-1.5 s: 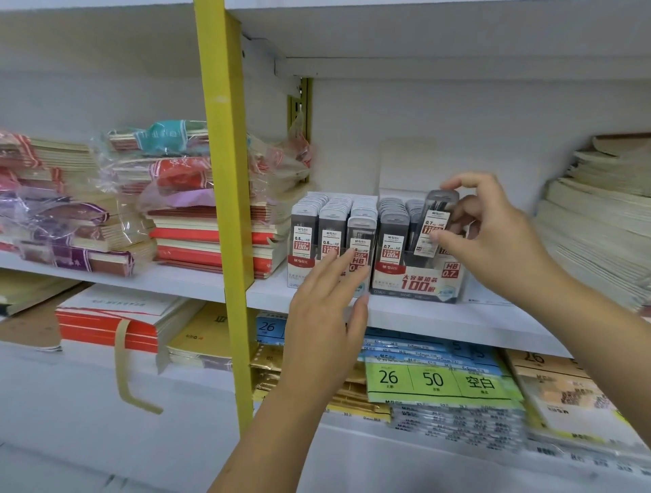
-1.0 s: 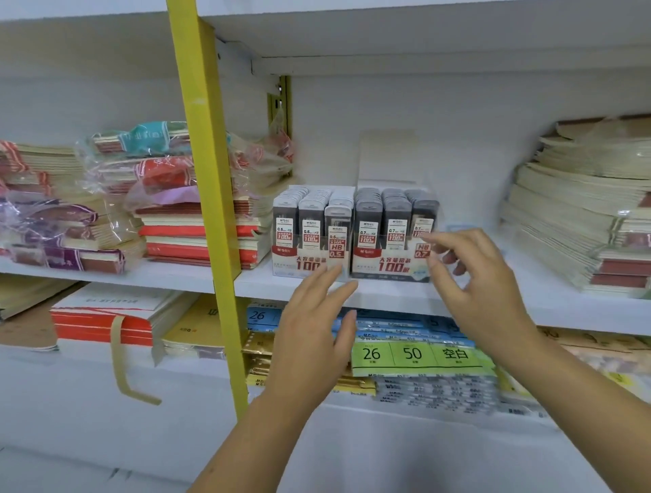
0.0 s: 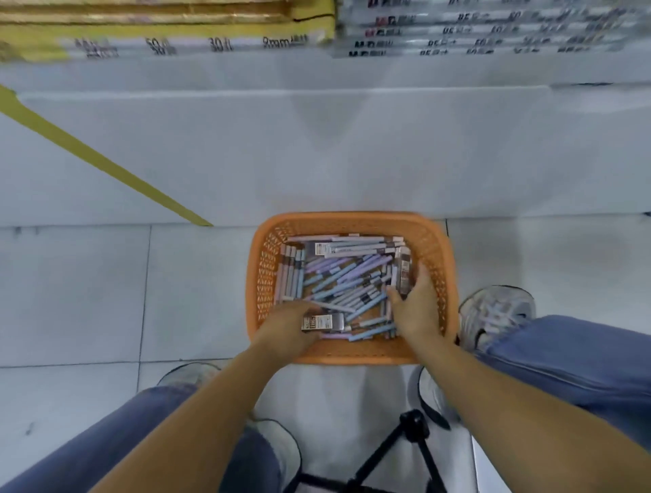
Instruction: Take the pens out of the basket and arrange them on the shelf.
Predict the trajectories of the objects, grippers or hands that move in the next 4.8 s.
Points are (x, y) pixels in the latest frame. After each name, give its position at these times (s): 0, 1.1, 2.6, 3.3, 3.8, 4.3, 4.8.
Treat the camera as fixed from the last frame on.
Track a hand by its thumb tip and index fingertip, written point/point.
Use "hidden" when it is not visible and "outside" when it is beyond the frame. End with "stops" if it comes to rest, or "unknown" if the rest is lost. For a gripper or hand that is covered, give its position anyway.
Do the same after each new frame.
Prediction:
pencil lead case with white cap: (404, 269) (400, 297) (391, 269) (385, 259) hidden hidden hidden
clear pencil lead case with white cap: hidden hidden (373, 255) (363, 235) hidden hidden hidden
pencil lead case with grey cap: (324, 249) (324, 249) (340, 270) (293, 223) hidden hidden hidden
labelled pencil lead case: (322, 322) (314, 291) hidden (269, 261) hidden hidden hidden
left hand: (321, 336)/(318, 311) (317, 292)/(315, 283) (334, 281)/(320, 253) (308, 260)/(307, 251) unknown
right hand: (387, 284)/(412, 259) (398, 280)/(401, 265) (380, 275)/(381, 262) (360, 248)/(370, 223) unknown

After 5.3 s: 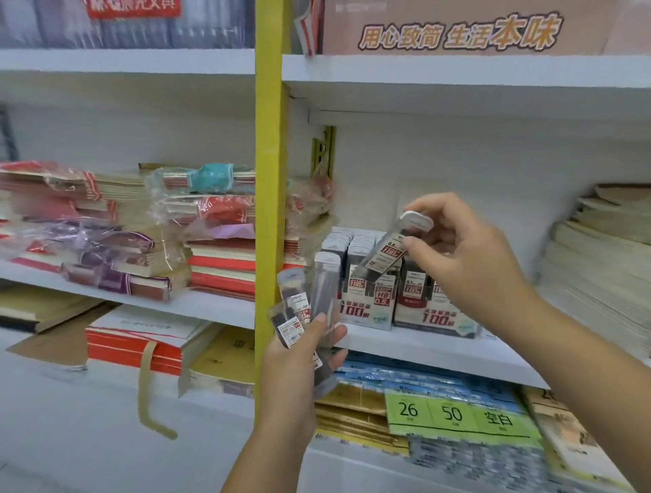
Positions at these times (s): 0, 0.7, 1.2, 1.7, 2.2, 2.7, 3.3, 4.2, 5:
pencil lead case with white cap: (392, 249) (383, 278) stops
clear pencil lead case with white cap: (325, 295) (323, 295) (414, 338) (437, 347) (411, 300) (329, 258) (329, 270) stops
pencil lead case with grey cap: (296, 300) (294, 301) (378, 337) (380, 323) (327, 312) (277, 299) (323, 313) (491, 260) (443, 282)
labelled pencil lead case: (296, 341) (292, 342) (359, 375) (372, 376) (327, 354) (281, 342) (308, 351) (370, 369) (403, 362)
left hand: (324, 313)/(330, 309) (319, 316)/(326, 314) (400, 353)/(402, 342) (421, 372)/(411, 352) (357, 334)/(354, 331) (300, 315)/(305, 329) (331, 330)/(333, 322) (378, 335)/(387, 339) (426, 369)/(427, 344)
right hand: (402, 241)/(402, 220) (376, 253)/(365, 234) (423, 315)/(428, 292) (452, 321)/(443, 289) (425, 288)/(439, 266) (332, 236)/(326, 223) (341, 287)/(332, 260) (505, 250)/(529, 225) (434, 321)/(422, 295)

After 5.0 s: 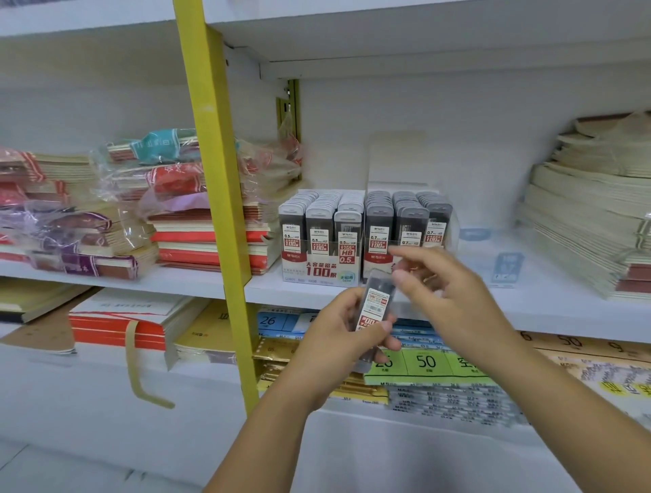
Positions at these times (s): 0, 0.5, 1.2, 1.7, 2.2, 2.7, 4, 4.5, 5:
labelled pencil lead case: (371, 317) (395, 306) (455, 198) (436, 231) stops
left hand: (391, 322)/(391, 297) (362, 299)/(353, 283) (390, 285)/(392, 252) (391, 293)/(395, 258) (373, 456)/(382, 429) outside outside outside outside
right hand: (394, 273)/(381, 248) (422, 308)/(414, 296) (451, 200)/(463, 158) (444, 211)/(433, 194) (456, 382)/(443, 378) outside outside outside outside

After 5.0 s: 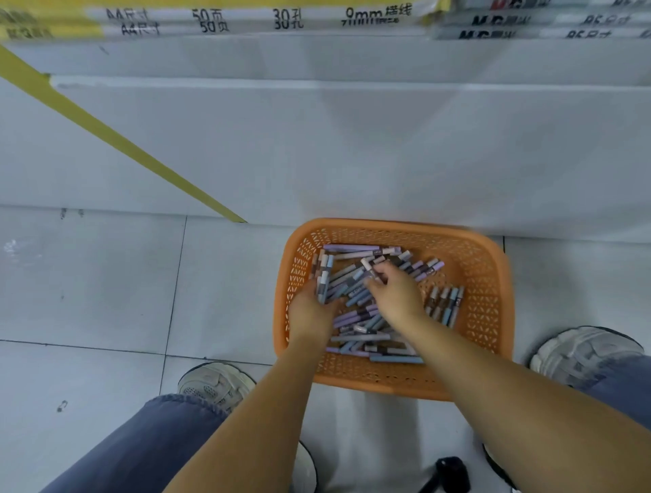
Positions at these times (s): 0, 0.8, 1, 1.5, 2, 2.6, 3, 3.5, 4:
pale pink pen: (373, 272) (524, 284) hidden hidden hidden hidden hidden hidden hidden
pale pink pen: hidden (453, 279) (585, 233) hidden hidden hidden hidden hidden hidden
light blue pen: hidden (420, 267) (553, 217) hidden hidden hidden hidden hidden hidden
light blue pen: hidden (405, 260) (525, 194) hidden hidden hidden hidden hidden hidden
pale grey pen: (322, 278) (395, 268) (485, 209) hidden hidden hidden hidden hidden hidden
left hand: (338, 297)/(334, 281) (421, 262)/(433, 256) (556, 232)/(560, 239) unknown
right hand: (366, 276)/(369, 269) (459, 214)/(464, 209) unknown

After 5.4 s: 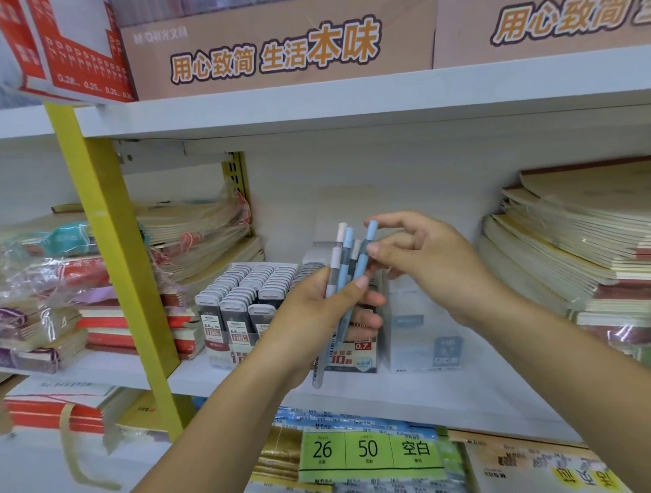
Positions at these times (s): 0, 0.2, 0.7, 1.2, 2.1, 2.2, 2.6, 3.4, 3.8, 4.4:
light blue pen: (359, 269) (425, 227) (397, 267) (394, 271) (394, 271) (394, 271) (394, 271) (394, 271) (394, 271) hidden
pale grey pen: (353, 259) (343, 271) (342, 273) (340, 275) (409, 263) (407, 263) (403, 269) (402, 269) (402, 269) hidden
light blue pen: (344, 267) (335, 268) (332, 265) (332, 267) (343, 261) (341, 258) (336, 260) (371, 261) (428, 230) (399, 268)
pale pink pen: (340, 240) (330, 245) (327, 242) (327, 242) (337, 254) (335, 253) (331, 255) (363, 253) (340, 252) (342, 259)
pale grey pen: (330, 295) (321, 295) (319, 289) (318, 290) (317, 292) (315, 291) (313, 293) (343, 291) (321, 288) (321, 289)
left hand: (364, 279)/(372, 275) (352, 277)/(356, 281) (341, 273)/(345, 287) (344, 274)/(359, 277) (341, 277)/(361, 275) (337, 275)/(358, 272) (337, 276)/(357, 272) (375, 269)/(395, 279) (344, 270)/(364, 273) (340, 277)/(356, 282)
right hand: (365, 243)/(364, 221) (445, 196)/(456, 177) (394, 251)/(399, 238) (400, 236)/(397, 230) (406, 241)/(411, 239) (403, 242)/(410, 239) (395, 249)/(405, 235) (375, 252)/(367, 235) (430, 206)/(438, 178) (395, 252)/(405, 233)

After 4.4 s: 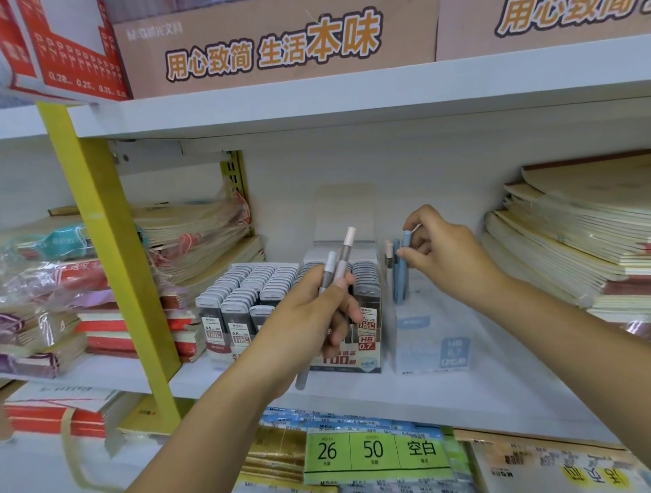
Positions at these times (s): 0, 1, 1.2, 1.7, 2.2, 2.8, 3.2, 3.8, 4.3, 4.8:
pale pink pen: (344, 258) (417, 246) (399, 264) (391, 274) (391, 274) (392, 274) (392, 274) hidden hidden hidden
pale grey pen: (323, 290) (339, 282) (334, 278) (344, 277) (392, 267) (412, 268) (407, 274) hidden hidden hidden
left hand: (342, 277)/(358, 281) (354, 278)/(365, 290) (342, 285)/(348, 299) (343, 282)/(366, 287) (389, 278)/(410, 286) (390, 335)/(393, 306) (388, 334)/(392, 307) outside outside outside
right hand: (397, 250)/(407, 231) (418, 219)/(432, 201) (396, 249)/(407, 233) (386, 266)/(393, 253) (395, 246)/(382, 235) (408, 245)/(421, 238) (405, 259)/(407, 250) outside outside outside

